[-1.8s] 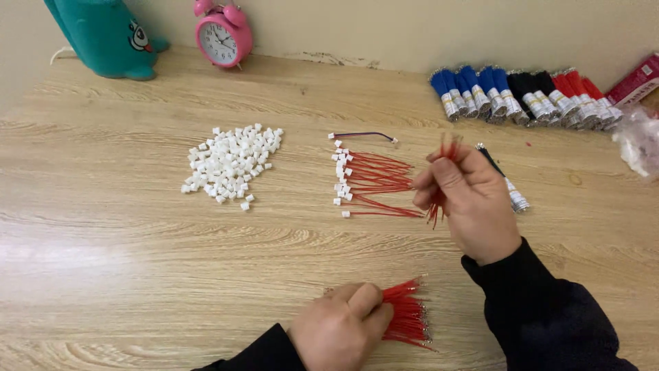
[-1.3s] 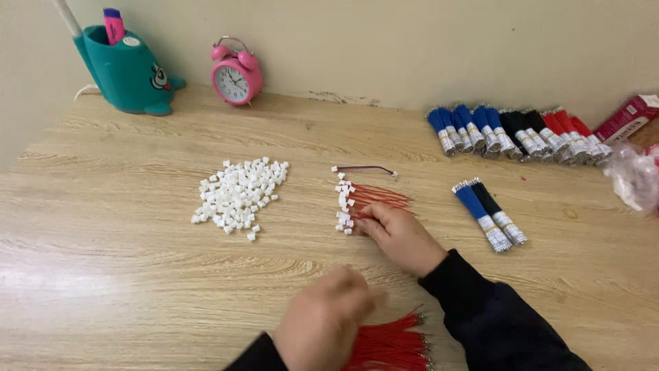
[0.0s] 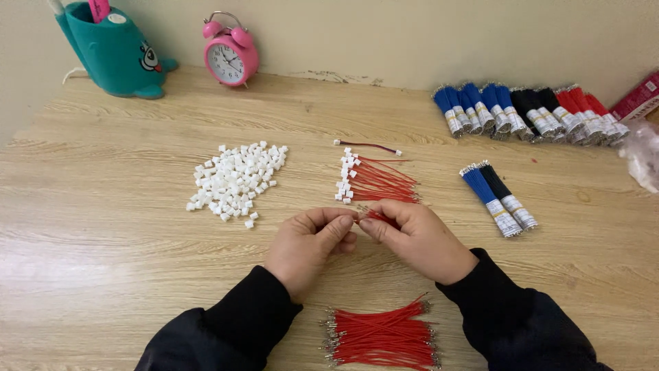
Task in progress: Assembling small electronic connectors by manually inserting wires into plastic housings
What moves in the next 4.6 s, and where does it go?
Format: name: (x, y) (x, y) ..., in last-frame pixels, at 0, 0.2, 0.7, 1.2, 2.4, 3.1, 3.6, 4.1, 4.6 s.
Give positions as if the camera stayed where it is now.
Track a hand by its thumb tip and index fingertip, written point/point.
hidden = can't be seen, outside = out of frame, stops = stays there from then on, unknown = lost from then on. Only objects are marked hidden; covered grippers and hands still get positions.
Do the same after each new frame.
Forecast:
small bunch of red wires: (377, 215) (378, 214) (385, 208) (387, 209) (393, 217) (382, 214) (381, 214) (379, 216) (374, 218)
left hand: (349, 217)/(354, 214) (349, 215)/(355, 217) (344, 211)/(352, 216) (343, 219)/(348, 206) (350, 225)/(349, 205) (347, 225)/(343, 204) (349, 226)/(343, 205) (349, 224)/(344, 207) (354, 229)/(347, 211)
right hand: (362, 221)/(360, 228) (363, 218)/(362, 228) (363, 214)/(361, 217) (366, 215)/(364, 218) (365, 219)/(364, 215) (365, 225)/(366, 221) stops

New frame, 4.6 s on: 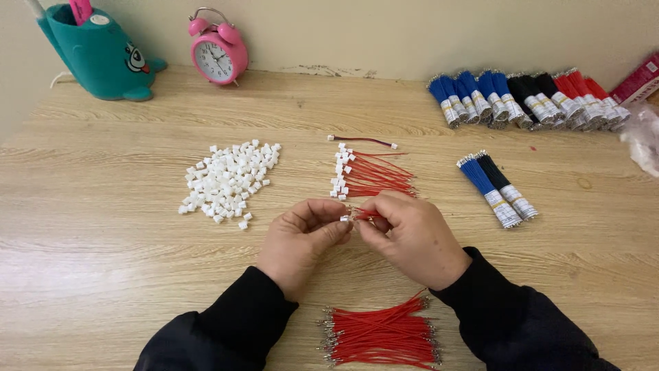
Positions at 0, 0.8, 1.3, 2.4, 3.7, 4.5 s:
small bunch of red wires: (369, 214) (384, 188) (369, 222) (368, 217) (371, 212) (369, 209)
white connector housing: (345, 220) (325, 192) stops
white connector housing: hidden hidden (272, 211) hidden (337, 221) (343, 211)
left hand: (349, 226)/(342, 208) (250, 221)/(248, 207) (291, 205)/(289, 201) (339, 220)/(344, 217) (330, 214)/(341, 212) (298, 214)/(297, 200)
right hand: (360, 223)/(362, 218) (379, 195)/(373, 189) (364, 232)/(359, 231) (354, 224)/(349, 224) (357, 224)/(354, 218) (363, 217)/(356, 209)

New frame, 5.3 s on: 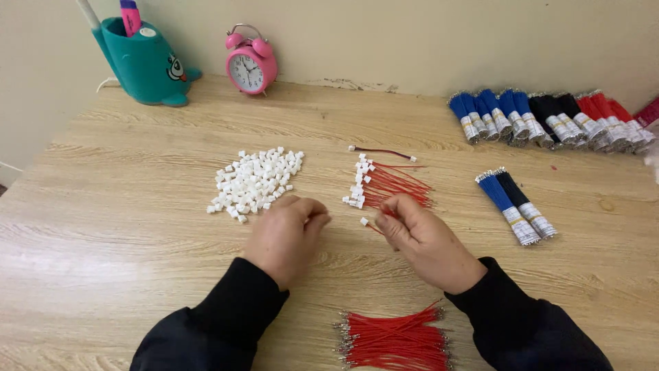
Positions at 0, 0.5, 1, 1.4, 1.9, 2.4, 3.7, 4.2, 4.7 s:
small bunch of red wires: (389, 213) (388, 223) (398, 219) (401, 222) (400, 222) (396, 220) (385, 220) (421, 184) (390, 215)
white connector housing: hidden hidden hidden hidden hidden hidden hidden (306, 230) (325, 228)
single red wire: hidden hidden hidden hidden hidden hidden (369, 220) (373, 236) (373, 236)
left hand: (327, 216)/(323, 213) (364, 228)/(366, 225) (357, 225)/(362, 225) (348, 217)/(359, 214) (349, 219)/(360, 215) (352, 221)/(360, 216) (338, 218)/(339, 200) (304, 241)/(310, 219) (350, 225)/(348, 228)
right hand: (379, 217)/(374, 221) (368, 230)/(364, 234) (372, 221)/(366, 225) (373, 225)/(369, 222) (375, 226)/(370, 223) (373, 229)/(373, 226) (376, 224)/(372, 220) (414, 187)/(406, 181) (371, 224)/(378, 236)

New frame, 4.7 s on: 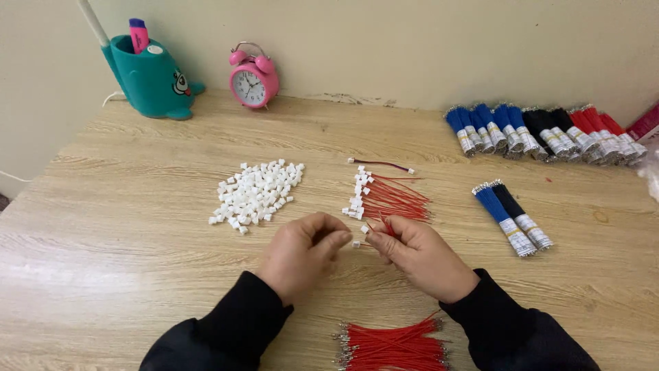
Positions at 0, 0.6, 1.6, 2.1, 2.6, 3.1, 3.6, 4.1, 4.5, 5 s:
small bunch of red wires: (388, 228) (400, 233) (397, 236) (385, 239) (380, 227) (389, 226) (378, 239) (382, 229) stops
white connector housing: (324, 240) (352, 238) (356, 236) (360, 241) (351, 238) stops
left hand: (350, 237)/(347, 240) (347, 230)/(357, 229) (349, 230)/(356, 232) (354, 235)/(361, 238) (286, 198)/(289, 189) (325, 218)/(327, 212) (364, 241)/(369, 237) (359, 237)/(361, 236) (344, 228)/(353, 224) (346, 232)/(352, 227)
right hand: (370, 236)/(377, 248) (373, 239)/(370, 239) (370, 241)/(369, 241) (370, 245)/(371, 250) (377, 231)/(370, 225) (380, 229)/(377, 227) (367, 245)/(365, 246) (369, 238)/(371, 246) stops

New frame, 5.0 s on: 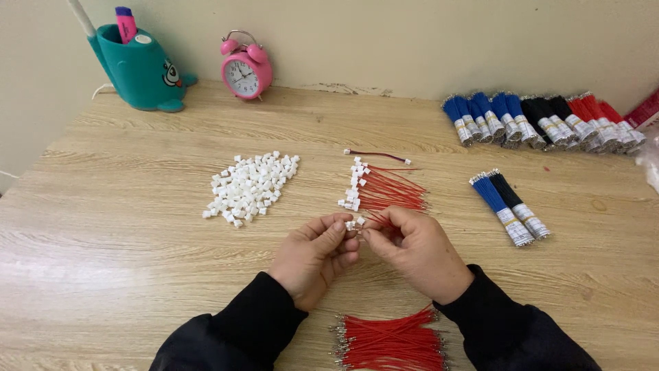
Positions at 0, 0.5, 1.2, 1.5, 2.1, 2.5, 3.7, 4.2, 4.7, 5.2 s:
small bunch of red wires: (382, 223) (379, 224) (374, 216) (385, 200) (376, 220) (366, 233) (369, 222) (362, 229) (372, 226) (372, 224)
left hand: (342, 225)/(349, 220) (347, 227)/(350, 221) (271, 177)/(276, 168) (299, 154)/(300, 152) (295, 234)/(302, 221) (305, 217)/(311, 214) (308, 230)/(304, 225) (347, 231)/(348, 225) (275, 203)/(278, 193) (303, 216)/(298, 215)
right hand: (366, 234)/(367, 235) (371, 235)/(375, 239) (367, 222)/(365, 217) (386, 206)/(380, 199) (369, 225)/(368, 233) (366, 239)/(364, 240) (369, 228)/(365, 227) (363, 231)/(356, 229) (366, 230)/(362, 229) (369, 224)/(365, 231)

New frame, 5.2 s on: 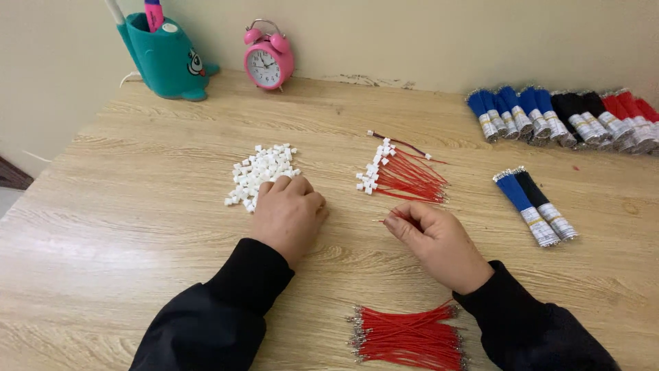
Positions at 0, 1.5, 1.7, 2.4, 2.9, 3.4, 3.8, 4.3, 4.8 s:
small bunch of red wires: (393, 217) (397, 215) (396, 214) (396, 226) (399, 228) (395, 231) (397, 201) (403, 203) (383, 225)
white connector housing: hidden hidden (354, 219) (368, 225) (371, 225) (373, 228) (374, 212) stops
left hand: (322, 207)/(317, 206) (346, 222)/(350, 220) (350, 216)/(357, 213) (358, 220)/(368, 221) (362, 222)/(368, 221) (369, 225)/(372, 224) (308, 216)/(311, 202) (310, 212)/(305, 213) (372, 229)/(373, 218)
right hand: (390, 218)/(385, 224) (389, 219)/(383, 222) (387, 221)/(383, 219) (385, 232)/(384, 226) (387, 233)/(385, 228) (381, 235)/(379, 230) (397, 212)/(389, 207) (400, 208)/(396, 210) (381, 228)/(377, 229)

